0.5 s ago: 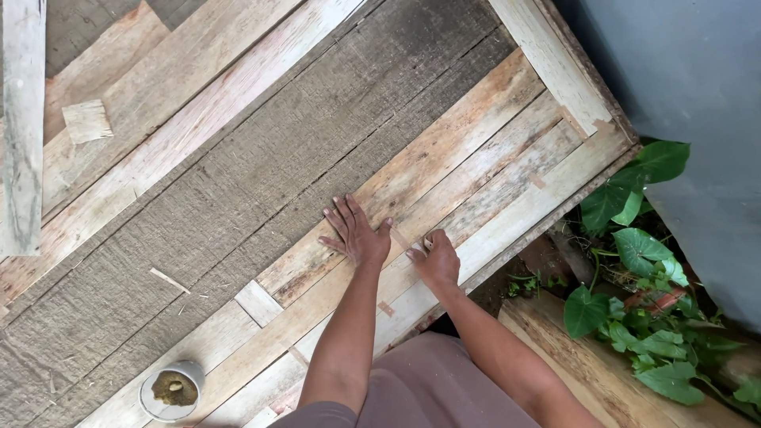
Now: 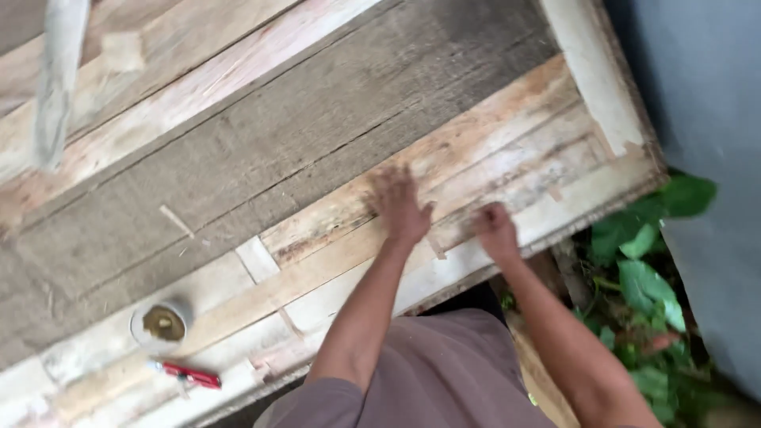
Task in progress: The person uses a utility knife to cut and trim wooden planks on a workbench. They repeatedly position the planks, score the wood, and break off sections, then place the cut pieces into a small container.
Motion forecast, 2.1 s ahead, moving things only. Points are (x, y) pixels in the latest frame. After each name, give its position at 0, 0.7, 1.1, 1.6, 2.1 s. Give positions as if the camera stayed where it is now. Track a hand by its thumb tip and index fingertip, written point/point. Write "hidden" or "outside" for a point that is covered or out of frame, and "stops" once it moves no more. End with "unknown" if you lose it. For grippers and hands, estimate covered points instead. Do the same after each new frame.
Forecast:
small roll of brown tape: (470, 180) (530, 99) (530, 100) (528, 102) (531, 93)
left hand: (432, 203)/(405, 163) (514, 150)/(488, 103) (515, 150)/(492, 103) (517, 145)/(489, 102) (505, 141)/(483, 104)
right hand: (474, 219)/(477, 217) (527, 97)/(533, 92) (524, 104)/(533, 92) (522, 107)/(531, 92) (522, 101)/(533, 86)

